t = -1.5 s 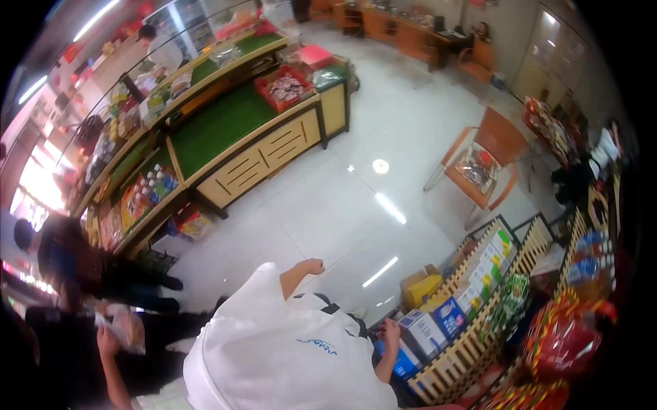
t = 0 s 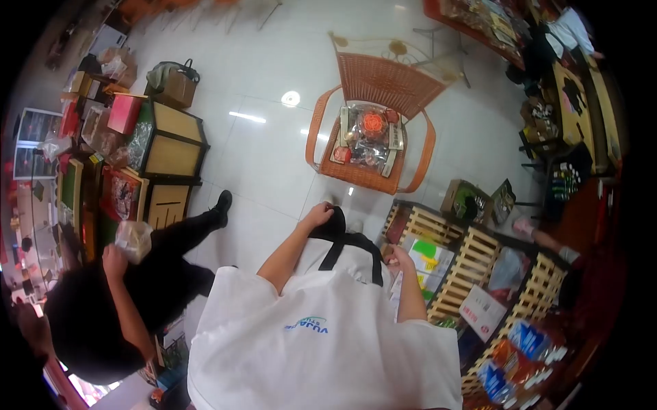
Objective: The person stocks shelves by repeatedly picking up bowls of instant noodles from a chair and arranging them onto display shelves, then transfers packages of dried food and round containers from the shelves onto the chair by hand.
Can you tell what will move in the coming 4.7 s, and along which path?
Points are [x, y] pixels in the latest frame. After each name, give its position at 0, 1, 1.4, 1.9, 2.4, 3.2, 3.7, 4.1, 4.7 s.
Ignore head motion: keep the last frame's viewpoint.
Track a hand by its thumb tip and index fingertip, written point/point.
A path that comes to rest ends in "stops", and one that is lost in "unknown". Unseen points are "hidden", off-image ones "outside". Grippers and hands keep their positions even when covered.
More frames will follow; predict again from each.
round clear container with orange-red patterned lid: [374, 124] [376, 138] [374, 172] [368, 212] [255, 318] [250, 371] [229, 395] [235, 403] outside
left hand: [333, 211]/[331, 207] [371, 127]/[366, 123] [377, 159]/[384, 156] [374, 203]/[371, 195] [260, 330]/[273, 320] [252, 381]/[262, 372] [231, 404]/[239, 398] [239, 409]/[241, 402] outside
right hand: [391, 245]/[390, 249] [383, 136]/[390, 137] [383, 176]/[381, 177] [369, 223]/[363, 223] [247, 327]/[252, 324] [242, 378]/[238, 374] [222, 404]/[222, 396] [230, 409]/[228, 406] outside

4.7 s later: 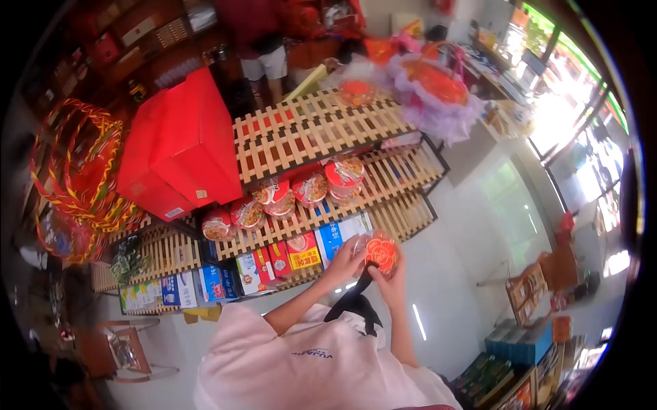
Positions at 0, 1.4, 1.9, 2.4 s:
round clear container with orange-red patterned lid: [378, 253] [355, 90] [355, 90] hidden
left hand: [366, 253]/[359, 243] [318, 205]/[311, 198] [326, 399]/[330, 395] [326, 400]/[331, 396]
right hand: [377, 267]/[397, 245] [375, 78]/[383, 76] [250, 380]/[241, 381] [254, 325]/[258, 323]

